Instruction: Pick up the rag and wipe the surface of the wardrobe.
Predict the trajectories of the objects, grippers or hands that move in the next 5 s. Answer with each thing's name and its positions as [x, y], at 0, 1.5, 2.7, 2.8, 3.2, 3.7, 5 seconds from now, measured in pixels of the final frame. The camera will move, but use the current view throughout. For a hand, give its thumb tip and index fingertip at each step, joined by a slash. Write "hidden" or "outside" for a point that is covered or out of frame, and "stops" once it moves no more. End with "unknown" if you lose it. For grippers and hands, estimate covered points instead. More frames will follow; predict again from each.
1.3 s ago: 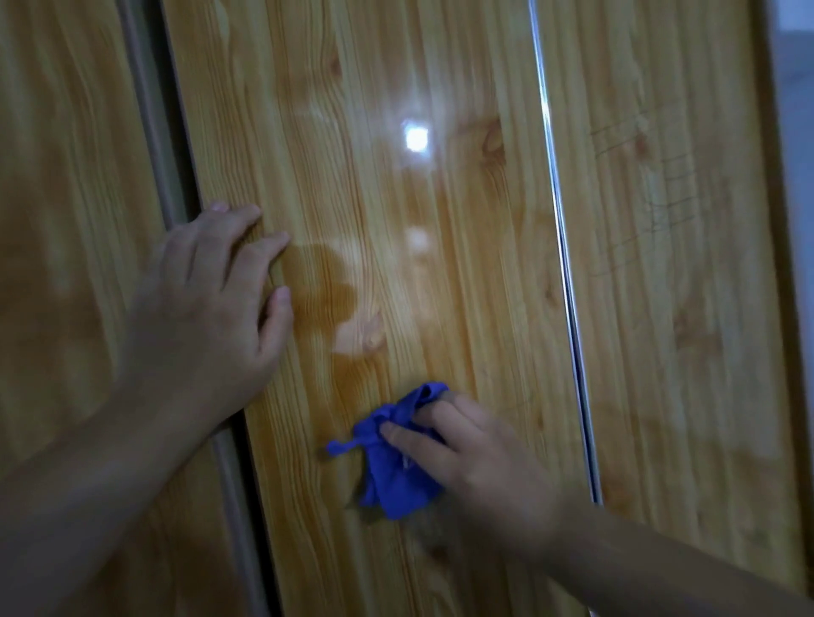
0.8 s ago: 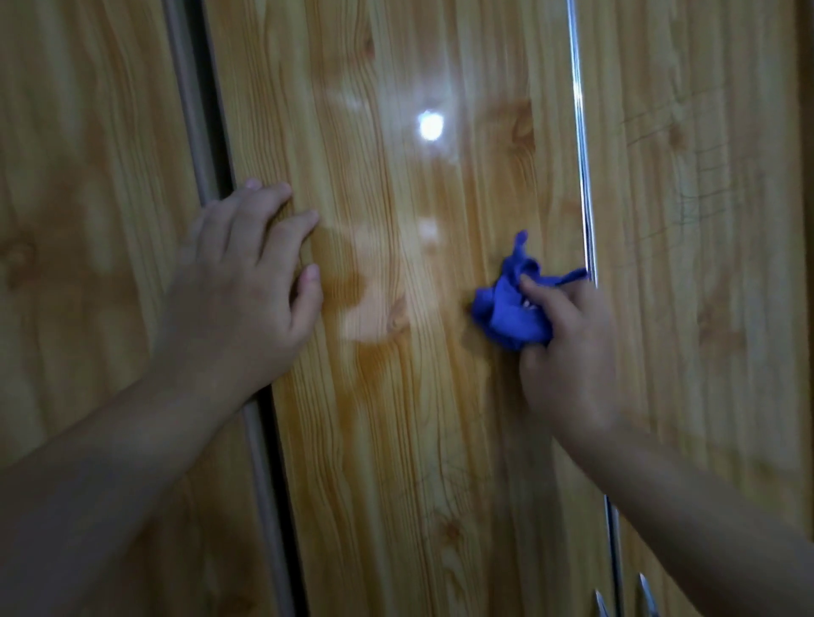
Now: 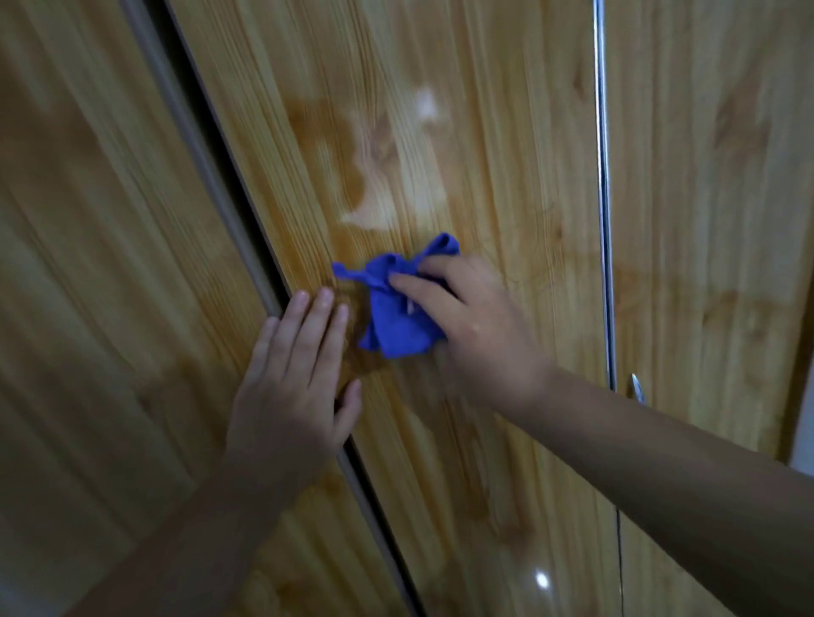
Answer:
blue rag: [399, 303] [547, 191] [455, 442] [490, 394] [509, 339] [394, 436] [642, 348]
left hand: [345, 370]/[329, 302] [350, 373]/[329, 300] [351, 371]/[329, 301] [350, 371]/[329, 300] [350, 372]/[329, 299] [348, 370]/[326, 300] [510, 345]/[498, 321]
right hand: [424, 310]/[410, 276] [578, 200]/[562, 166] [470, 444]/[451, 416] [503, 393]/[487, 366] [519, 350]/[515, 316] [411, 423]/[392, 408] [665, 374]/[633, 328]

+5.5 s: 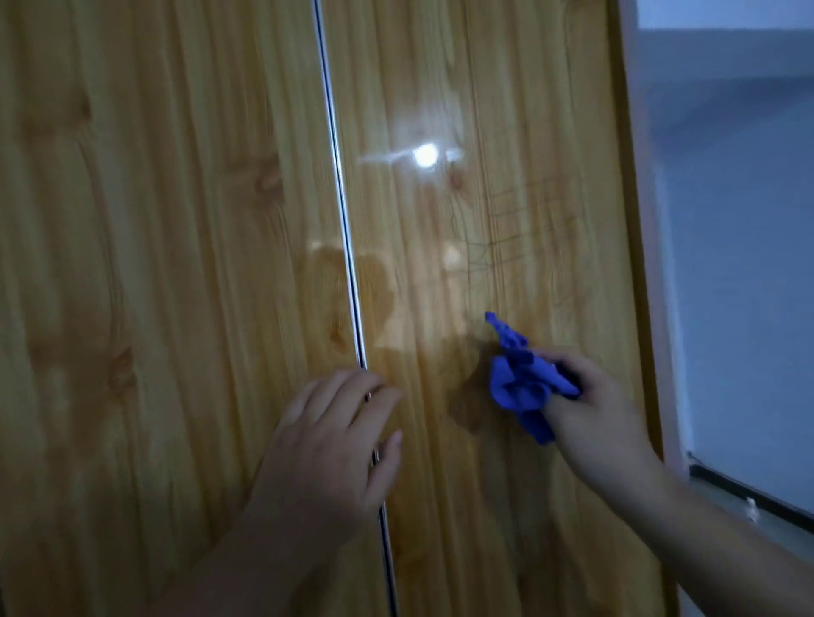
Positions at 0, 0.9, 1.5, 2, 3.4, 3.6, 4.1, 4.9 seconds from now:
blue rag: [525, 380] [380, 254] [405, 131] [416, 381] [493, 203] [484, 370] [528, 105] [560, 142]
left hand: [391, 435]/[395, 398] [338, 242]/[341, 214] [342, 243]/[344, 214] [340, 244]/[344, 216] [351, 255]/[342, 218] stops
right hand: [532, 392]/[514, 356] [405, 278]/[388, 235] [433, 131]/[418, 103] [432, 374]/[408, 351] [518, 217]/[497, 181] [501, 387]/[479, 347] [563, 111]/[540, 84] [589, 145]/[564, 126]

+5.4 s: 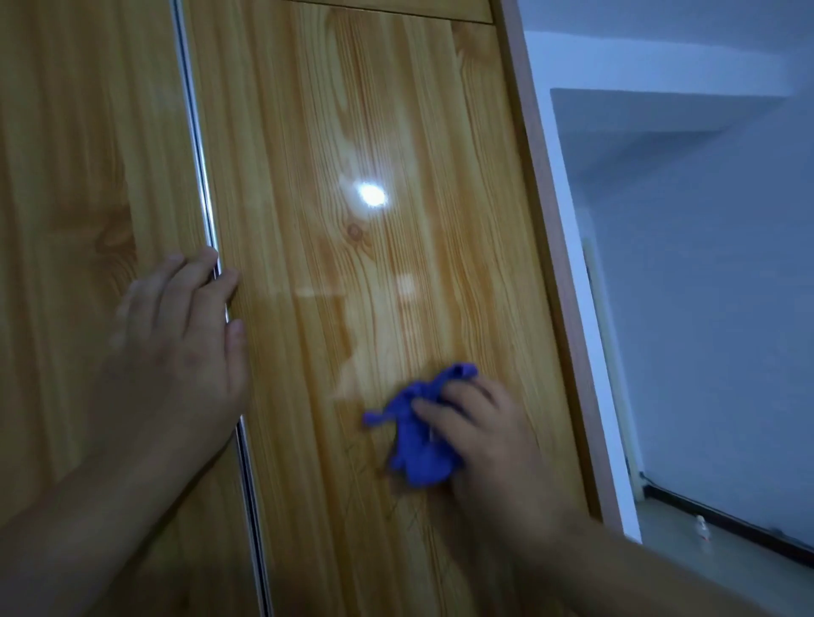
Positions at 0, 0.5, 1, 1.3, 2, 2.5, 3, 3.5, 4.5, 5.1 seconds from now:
blue rag: [424, 430] [474, 464] [344, 491] [319, 610] [343, 575] [501, 378] outside [470, 569] [515, 586] outside
left hand: [227, 319]/[219, 277] [279, 446]/[291, 397] [276, 512]/[285, 451] [273, 504]/[284, 448] [272, 506]/[282, 447] [275, 503]/[285, 447] [276, 503]/[287, 441] [279, 506]/[288, 449] [279, 508]/[287, 453] unknown
right hand: [444, 441]/[421, 404] [496, 493]/[468, 435] [375, 526]/[359, 466] [343, 593]/[334, 556] [365, 576]/[353, 538] [521, 409]/[511, 363] outside/[358, 605] [483, 605]/[485, 549] outside/[528, 572] unknown

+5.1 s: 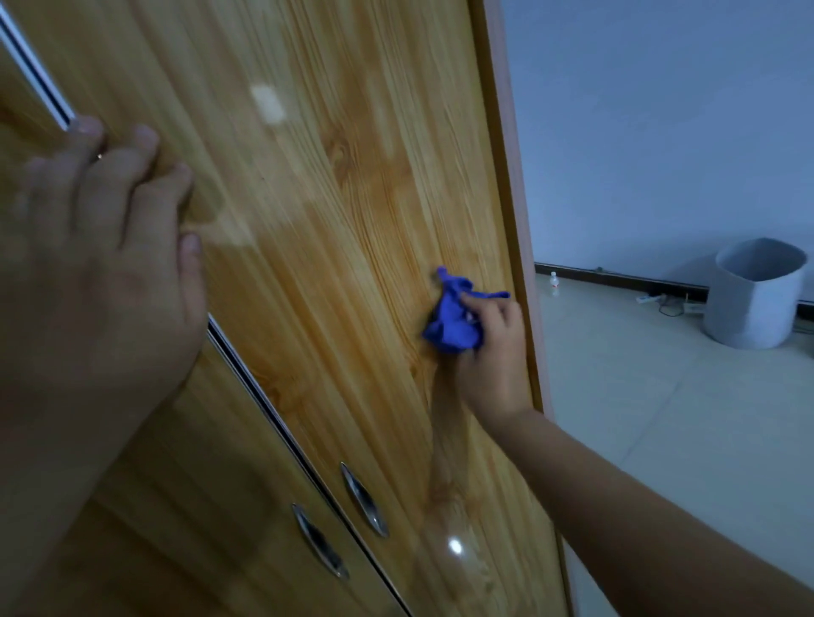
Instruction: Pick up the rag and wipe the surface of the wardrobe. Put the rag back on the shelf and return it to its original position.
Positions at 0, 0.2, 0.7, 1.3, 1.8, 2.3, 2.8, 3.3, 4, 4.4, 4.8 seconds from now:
blue rag: [404, 331] [389, 349] [347, 399] [386, 395] [380, 388] outside outside outside outside outside outside

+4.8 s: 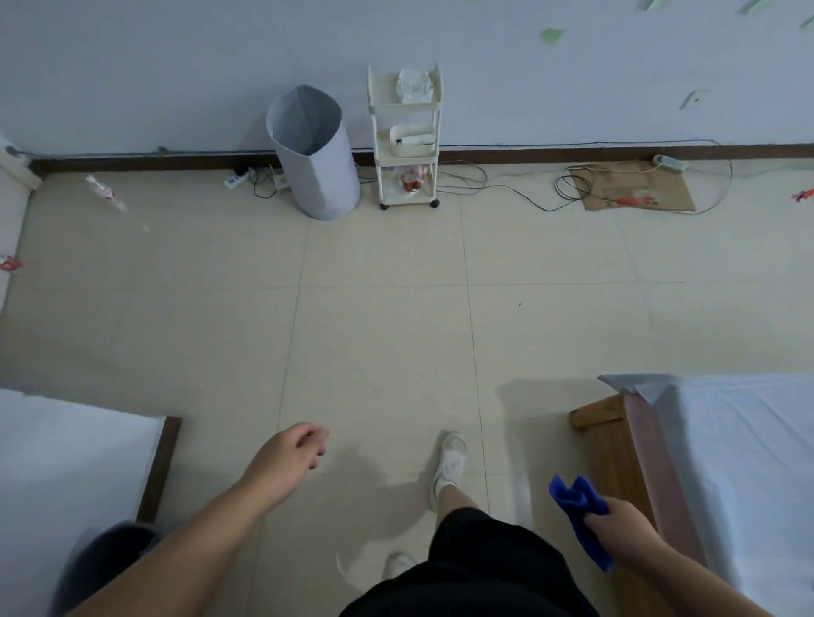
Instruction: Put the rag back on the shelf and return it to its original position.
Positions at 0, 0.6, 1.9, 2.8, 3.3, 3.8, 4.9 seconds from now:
blue rag: [581, 513] [475, 208] [435, 28] [397, 49] [379, 90] [398, 345] [398, 345]
white three-tier plastic shelf cart: [407, 137] [407, 137] [407, 137] [407, 137] [407, 137] [407, 137] [401, 103]
left hand: [322, 437]/[327, 447] [306, 322]/[308, 330] [322, 102]/[326, 102] [344, 80]/[346, 84] [342, 105]/[347, 104] [369, 71]/[364, 79] [345, 33]/[348, 38]
right hand: [595, 532]/[585, 534] [489, 214]/[486, 223] [443, 33]/[440, 32] [402, 51]/[400, 51] [378, 92]/[385, 93] [420, 62]/[420, 64] [425, 10]/[423, 18]

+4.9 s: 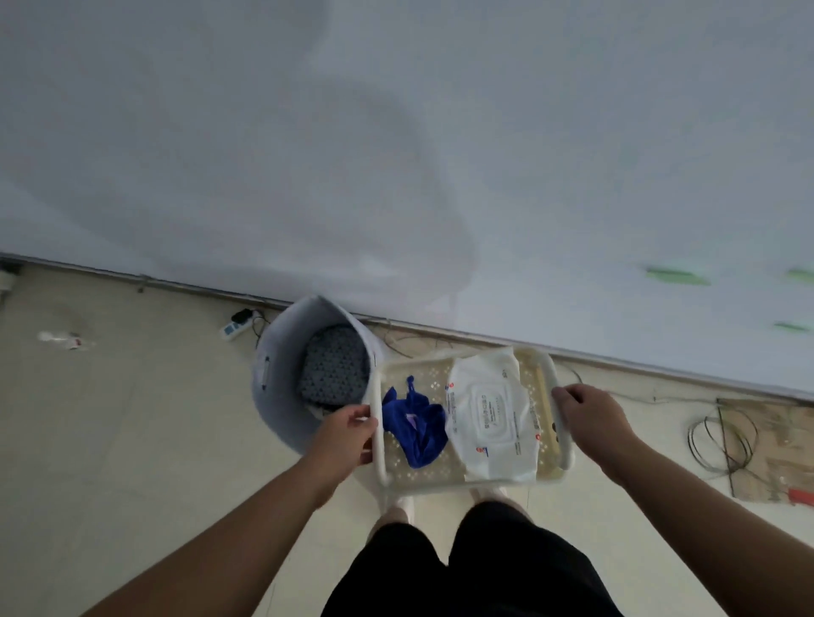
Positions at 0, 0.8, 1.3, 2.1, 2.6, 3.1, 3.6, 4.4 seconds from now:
white three-tier plastic shelf cart: [471, 421] [396, 604] outside outside outside outside outside hidden
left hand: [373, 424]/[381, 416] outside outside outside outside unknown
right hand: [558, 387]/[550, 407] [380, 532]/[403, 545] outside outside outside outside unknown

